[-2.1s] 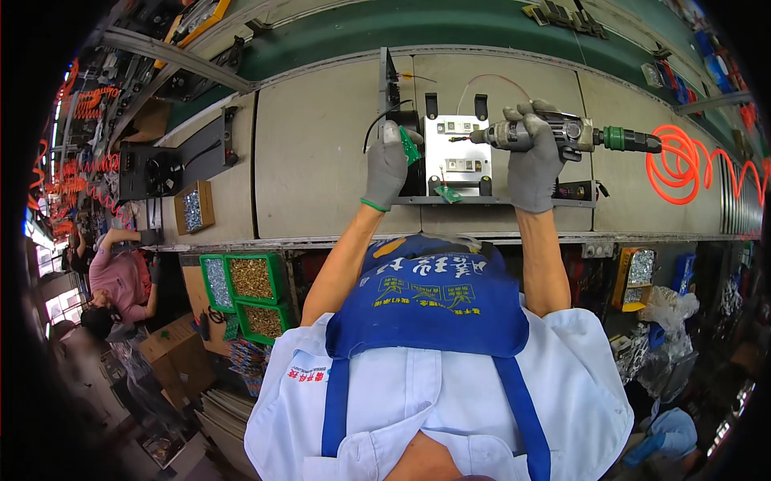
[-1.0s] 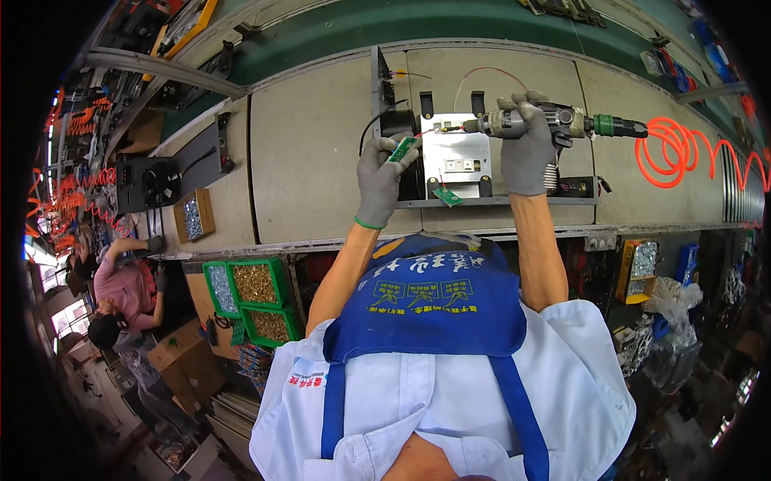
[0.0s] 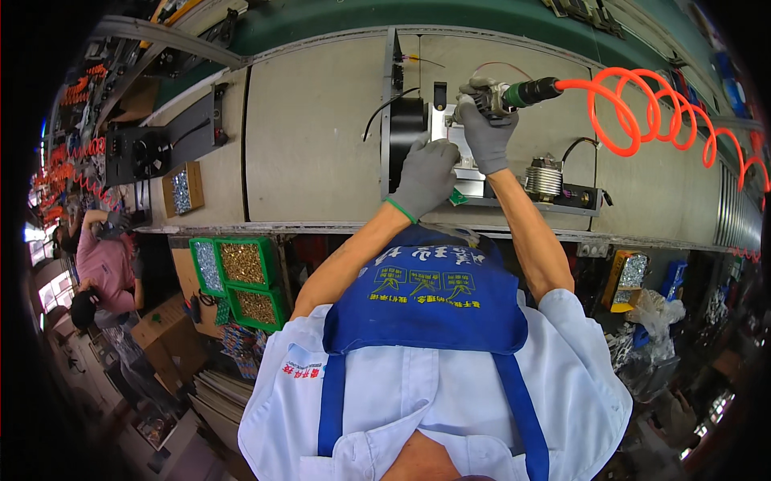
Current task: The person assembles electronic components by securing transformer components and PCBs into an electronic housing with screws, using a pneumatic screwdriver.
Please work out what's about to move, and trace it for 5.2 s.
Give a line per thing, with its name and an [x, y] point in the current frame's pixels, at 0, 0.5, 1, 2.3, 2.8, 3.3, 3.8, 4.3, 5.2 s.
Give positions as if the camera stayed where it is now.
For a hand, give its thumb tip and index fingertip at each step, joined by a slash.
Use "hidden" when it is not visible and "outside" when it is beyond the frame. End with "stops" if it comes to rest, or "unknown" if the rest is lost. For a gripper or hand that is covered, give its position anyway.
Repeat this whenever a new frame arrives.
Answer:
pneumatic screwdriver with orange coiled hose: [504, 97] [479, 81] [481, 78] [600, 188] [530, 287] [552, 280] [551, 270] [552, 268] [549, 263]
left hand: [448, 167]/[454, 158] [450, 161]/[450, 155] [452, 159]/[452, 151] [445, 157]/[446, 149] [445, 154]/[439, 138] [411, 136]/[399, 126] [414, 137]/[400, 125] [413, 137]/[400, 126] [400, 137]/[387, 126]
right hand: [463, 98]/[473, 84] [442, 94]/[446, 81] [444, 92]/[448, 80] [565, 187]/[576, 175] [530, 293]/[536, 282] [555, 285]/[553, 279] [556, 274]/[555, 271] [555, 271]/[554, 270] [553, 267]/[553, 263]

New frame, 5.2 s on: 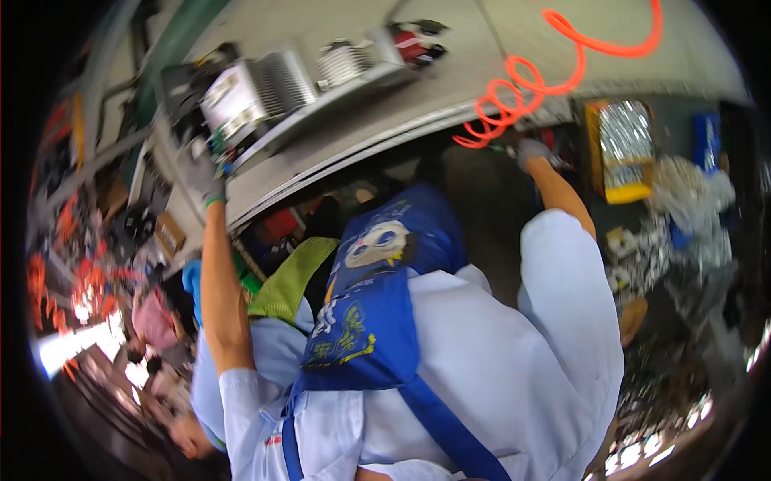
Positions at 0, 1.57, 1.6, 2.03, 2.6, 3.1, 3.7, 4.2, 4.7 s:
pneumatic screwdriver with orange coiled hose: [520, 152] [531, 158] [530, 158] [530, 158] [528, 154] [543, 131] [545, 149] stops
left hand: [201, 141]/[196, 137] [207, 133]/[204, 131] [207, 133]/[204, 131] [208, 134]/[204, 131] [207, 134]/[205, 132] [209, 134]/[206, 132] [213, 129]/[208, 129] [218, 128]/[212, 129] [210, 124]/[205, 124]
right hand: [524, 156]/[525, 150] [531, 158]/[530, 155] [531, 158]/[530, 155] [530, 157]/[530, 156] [522, 159]/[527, 147] [529, 134]/[544, 121] [577, 158]/[575, 172] [608, 157]/[601, 145] [594, 172]/[586, 162]

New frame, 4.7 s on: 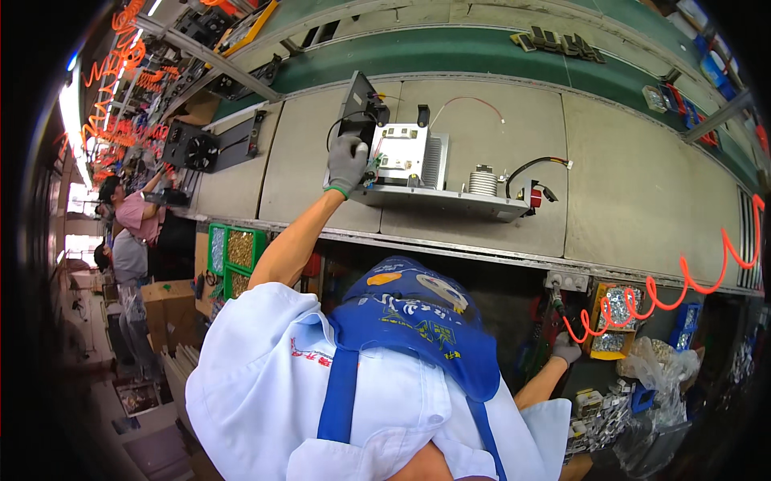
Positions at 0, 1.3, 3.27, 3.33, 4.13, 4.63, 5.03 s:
grey metal housing with fan and heat sink: [419, 162] [388, 175] [436, 302] stops
left hand: [363, 145]/[358, 141] [331, 107]/[335, 100] [419, 221]/[416, 226] [421, 219]/[418, 224] [446, 330]/[447, 319] [435, 370]/[441, 367] [449, 417]/[453, 417]
right hand: [578, 337]/[575, 329] [484, 235]/[480, 228] [430, 347]/[429, 344] [423, 350]/[422, 347] [372, 370]/[371, 368] [362, 393]/[360, 389] [358, 430]/[357, 428]

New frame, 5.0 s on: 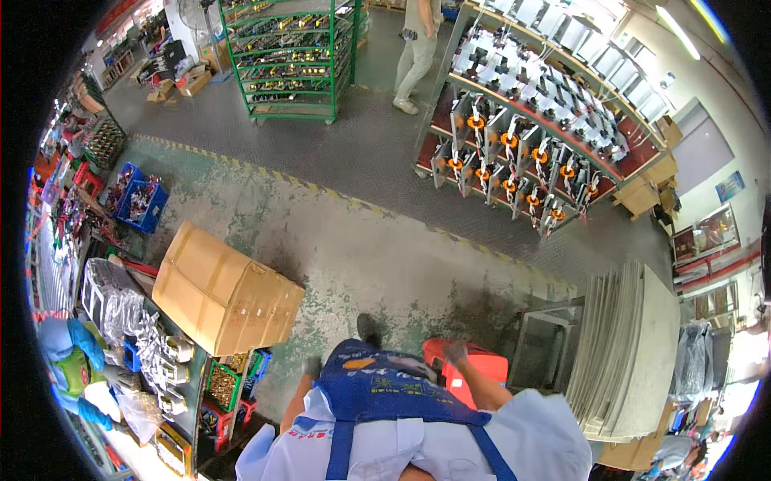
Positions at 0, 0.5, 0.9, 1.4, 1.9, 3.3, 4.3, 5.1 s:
metal plate with transformer, capacitor and large green PCB: hidden hidden [470, 125] [466, 128] [464, 126] [461, 138] [327, 347] outside
left hand: [316, 374]/[312, 370] [304, 304]/[307, 304] [334, 270]/[336, 270] [357, 285]/[359, 287] [370, 302]/[372, 304] [381, 327]/[385, 330] [342, 373]/[321, 391] [364, 466]/[358, 466]
right hand: [442, 351]/[444, 351] [440, 225]/[447, 230] [453, 123]/[456, 130] [457, 122]/[459, 128] [459, 128]/[460, 132] [458, 150]/[457, 151] [357, 286]/[352, 294] outside

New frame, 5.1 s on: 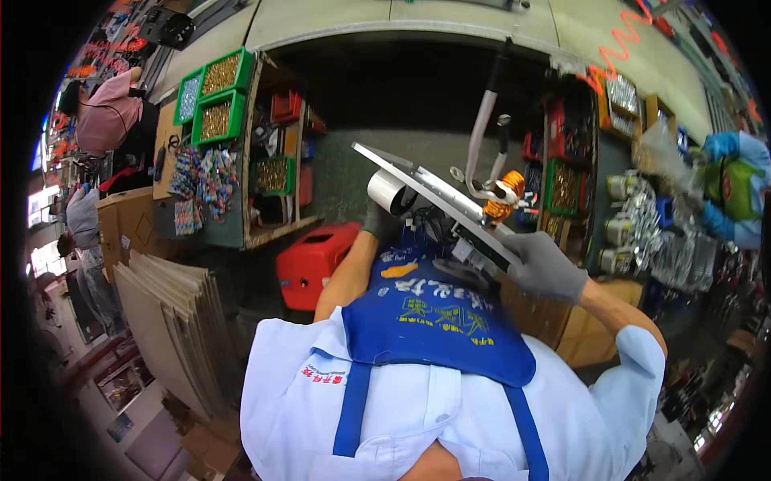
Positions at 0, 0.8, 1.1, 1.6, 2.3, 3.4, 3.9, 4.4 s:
pneumatic screwdriver with orange coiled hose: hidden hidden hidden hidden hidden hidden [568, 96] [585, 56]
metal plate with transformer, capacitor and large green PCB: [440, 204] outside outside outside outside outside outside outside
left hand: [394, 194]/[400, 185] outside outside outside outside outside outside outside
right hand: [511, 262]/[500, 254] outside outside outside outside outside [560, 92]/[557, 94] [531, 71]/[525, 66]

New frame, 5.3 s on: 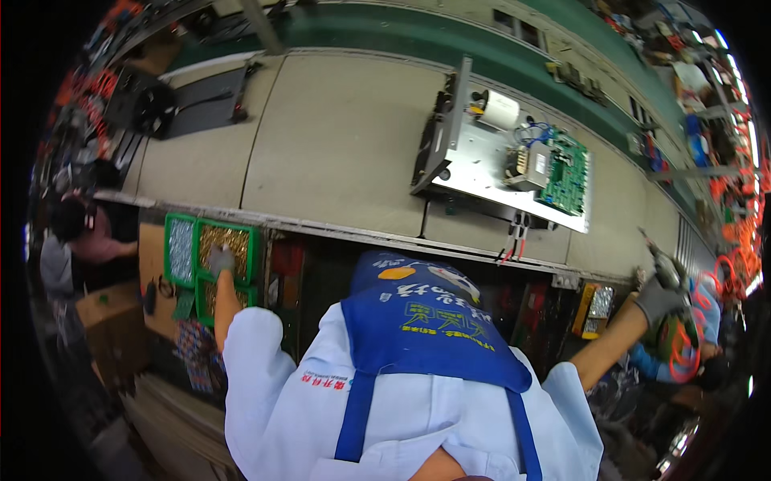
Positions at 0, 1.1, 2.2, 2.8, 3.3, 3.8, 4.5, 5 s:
pneumatic screwdriver with orange coiled hose: [669, 274] [621, 234] [643, 210] [617, 126] [593, 107] [606, 110] [631, 127] [585, 102]
small brass screw: hidden hidden [551, 193] [572, 124] hidden hidden hidden hidden
left hand: [231, 237]/[216, 235] [209, 243]/[211, 249] [546, 183]/[548, 196] [505, 155]/[514, 160] [502, 155]/[506, 165] [507, 146]/[509, 149] [532, 121]/[535, 130] [508, 153]/[517, 155]
right hand: [676, 285]/[677, 277] [621, 218]/[624, 210] [635, 201]/[642, 186] [602, 111]/[609, 108] [576, 99]/[581, 94] [587, 100]/[595, 95] [618, 113]/[622, 100] [562, 93]/[568, 86]

